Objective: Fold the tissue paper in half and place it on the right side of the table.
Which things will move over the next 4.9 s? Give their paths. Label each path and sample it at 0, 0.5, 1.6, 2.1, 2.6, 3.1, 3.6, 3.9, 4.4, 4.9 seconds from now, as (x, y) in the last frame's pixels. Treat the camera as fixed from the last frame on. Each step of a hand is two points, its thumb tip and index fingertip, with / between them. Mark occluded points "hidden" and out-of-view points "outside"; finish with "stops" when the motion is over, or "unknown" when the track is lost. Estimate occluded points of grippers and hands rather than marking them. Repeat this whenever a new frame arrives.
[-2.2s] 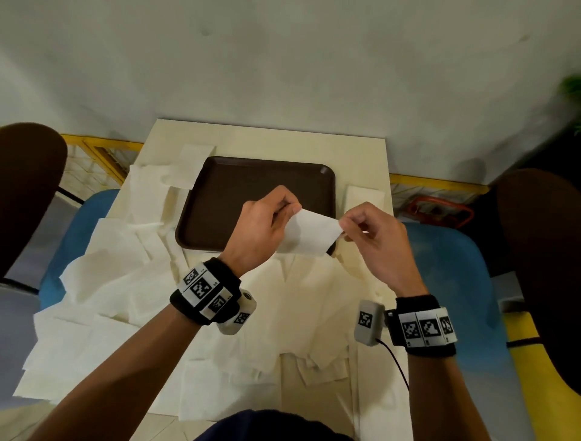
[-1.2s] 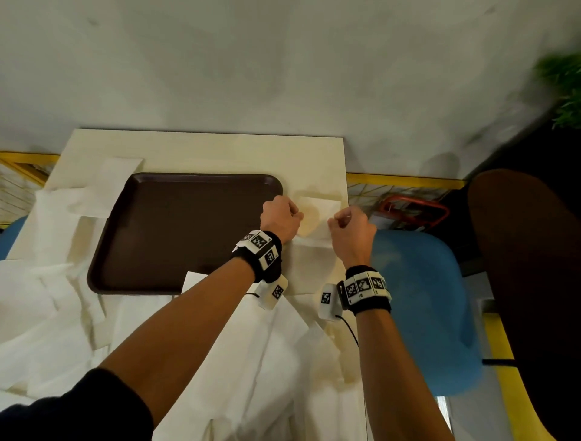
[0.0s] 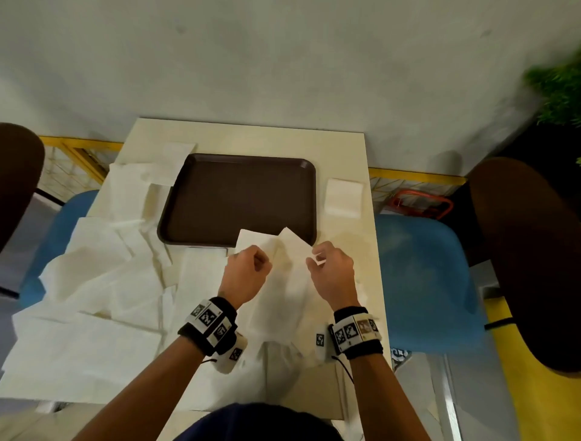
white tissue paper: (283, 289) (284, 292) (271, 287) (271, 279) (277, 279) (282, 281) (289, 256) (279, 256) (273, 264) (280, 262)
left hand: (268, 263)/(266, 263) (277, 273)/(276, 272) (247, 264)/(256, 265) (241, 252)/(257, 255) (244, 252)/(253, 264) (268, 264)/(265, 238) (272, 260)/(263, 242) (257, 239)/(258, 235) (256, 239)/(256, 248) (275, 234)/(276, 241)
right hand: (309, 257)/(314, 252) (296, 280)/(309, 261) (298, 267)/(290, 258) (305, 262)/(288, 263) (313, 264)/(296, 267) (325, 260)/(304, 262) (312, 245)/(316, 245) (298, 260)/(310, 263) (300, 241)/(303, 258) (296, 231)/(301, 240)

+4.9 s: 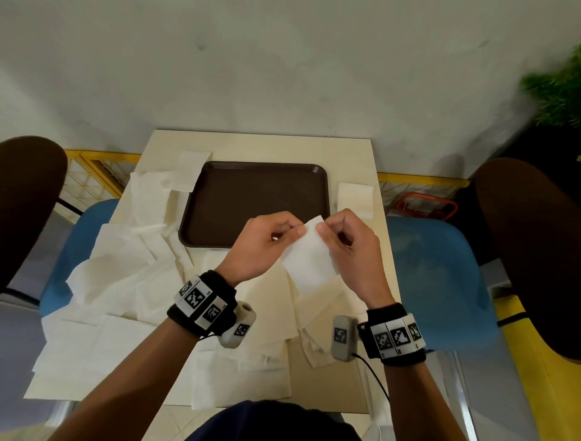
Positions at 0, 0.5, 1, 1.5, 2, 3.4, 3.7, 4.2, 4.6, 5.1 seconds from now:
white tissue paper: (309, 255) (332, 250) (363, 208) (365, 189) (358, 195) (353, 200) stops
white tissue paper: (325, 311) (325, 311) (325, 311) (325, 311) (325, 311) (307, 274) (311, 258) (304, 255) (312, 255) (296, 266)
left hand: (302, 228)/(303, 235) (339, 214)/(333, 222) (354, 182)/(350, 191) (349, 192)/(341, 181) (339, 200)/(341, 193) (304, 274)/(292, 246) (295, 253)/(288, 265) (263, 249)/(270, 213) (274, 247)/(286, 244) (280, 259)/(267, 288)
right hand: (322, 225)/(326, 234) (334, 226)/(343, 237) (385, 201)/(382, 208) (377, 190)/(376, 194) (367, 198)/(375, 198) (324, 268)/(331, 272) (333, 238)/(344, 250) (316, 258)/(333, 243) (340, 240)/(320, 233) (318, 259)/(306, 244)

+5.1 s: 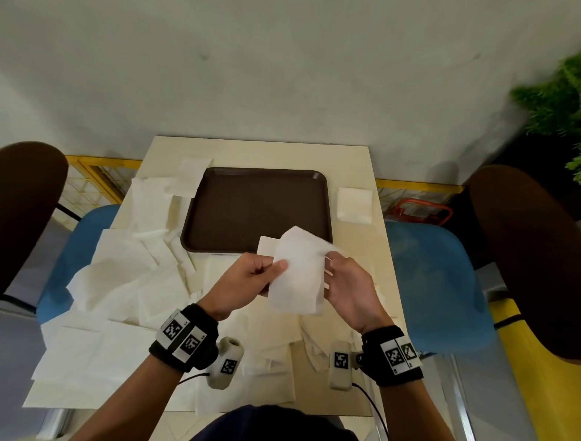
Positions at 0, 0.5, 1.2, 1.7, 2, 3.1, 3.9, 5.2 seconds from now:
white tissue paper: (299, 270) (308, 260) (294, 265) (290, 278) (295, 276) (294, 274) (295, 262) (335, 222)
left hand: (286, 263)/(274, 291) (286, 281)/(281, 288) (265, 253)/(276, 252) (283, 266)/(281, 250) (282, 255)/(284, 253) (281, 250)/(284, 236) (270, 237)/(278, 232) (340, 186)/(335, 195)
right hand: (324, 262)/(311, 248) (322, 250)/(320, 243) (318, 276)/(301, 258) (298, 282)/(303, 249) (306, 259)/(311, 248) (314, 255)/(319, 256) (320, 235)/(316, 236) (359, 212)/(359, 228)

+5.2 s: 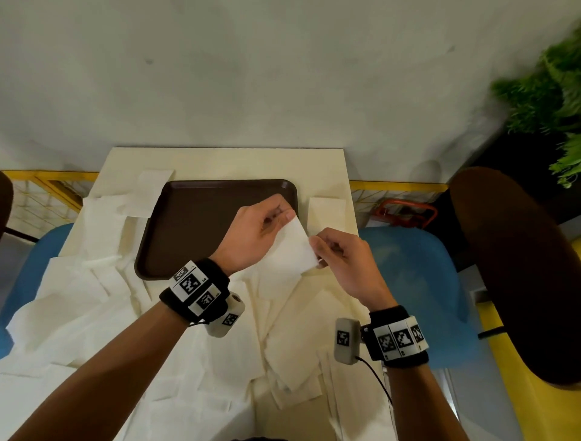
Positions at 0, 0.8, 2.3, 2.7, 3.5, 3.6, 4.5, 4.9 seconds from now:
white tissue paper: (289, 252) (332, 215) (325, 217) stops
white tissue paper: (301, 329) (301, 329) (301, 329) (301, 329) (268, 281) (264, 288) (251, 292) (254, 283)
left hand: (291, 213)/(286, 222) (320, 189)/(317, 195) (298, 224)/(299, 217) (250, 291)/(252, 285) (247, 307)/(249, 300) (244, 309)/(247, 302) (195, 283)/(204, 293) (220, 301)/(224, 288)
right hand: (316, 239)/(317, 257) (358, 206)/(356, 213) (333, 225)/(337, 221) (294, 275)/(300, 270) (272, 283)/(261, 293) (264, 292)/(260, 298) (260, 301)/(246, 302) (254, 295)/(254, 311)

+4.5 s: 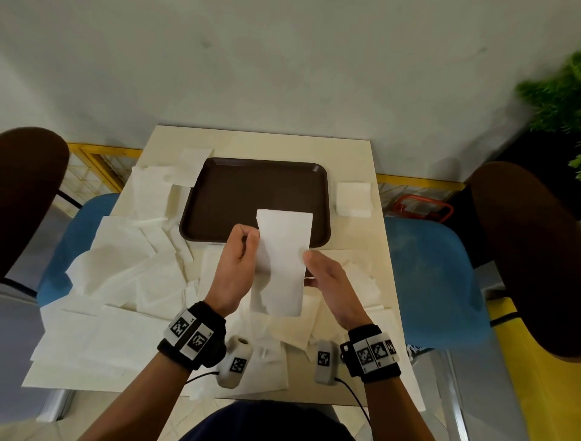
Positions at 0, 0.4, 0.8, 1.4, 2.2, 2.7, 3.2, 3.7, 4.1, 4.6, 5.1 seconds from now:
white tissue paper: (281, 261) (285, 252) (291, 266) (289, 247) (280, 247) (274, 243) (279, 246) (306, 255) (337, 235) (367, 195) (358, 190)
left hand: (253, 231)/(258, 241) (276, 246)/(277, 238) (266, 245)/(279, 245) (271, 237)/(265, 235) (265, 224)/(265, 232) (259, 220)/(262, 223) (270, 225)/(266, 220) (307, 224)/(305, 227) (335, 206)/(332, 213) (355, 176)/(354, 183) (348, 189)/(342, 180)
right hand: (308, 250)/(292, 254) (303, 245)/(303, 259) (315, 248)/(306, 244) (312, 239)/(320, 225) (303, 232)/(310, 214) (292, 239)/(307, 225) (295, 233)/(315, 223) (312, 231)/(313, 229) (345, 215)/(348, 222) (382, 184)/(387, 196) (372, 192)/(375, 189)

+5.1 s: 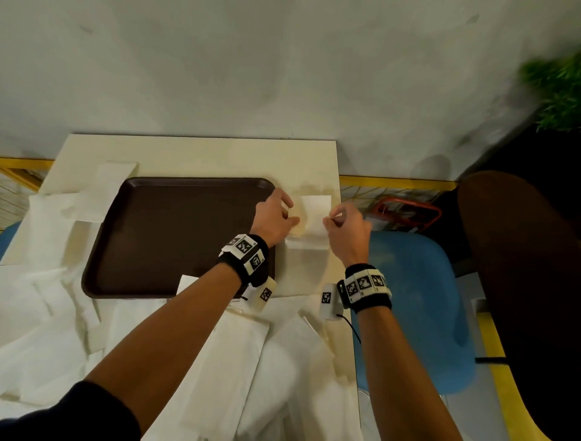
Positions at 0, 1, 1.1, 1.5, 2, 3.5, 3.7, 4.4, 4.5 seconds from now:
white tissue paper: (226, 373) (226, 373) (226, 373) (226, 373) (210, 385) (191, 353) (187, 353) (184, 365) (175, 365)
left hand: (296, 218)/(289, 206) (243, 307)/(241, 303) (224, 329)/(223, 325) (213, 364)/(206, 342) (191, 357)/(186, 330) (159, 354)/(178, 355) (181, 377)/(183, 350) (150, 359)/(165, 339) (143, 361)/(159, 340)
right hand: (328, 219)/(331, 217) (287, 305)/(285, 307) (279, 325)/(277, 328) (253, 355)/(259, 356) (218, 373)/(226, 381) (185, 364)/(196, 351) (177, 365)/(186, 350) (202, 354)/(191, 341) (203, 355)/(186, 343)

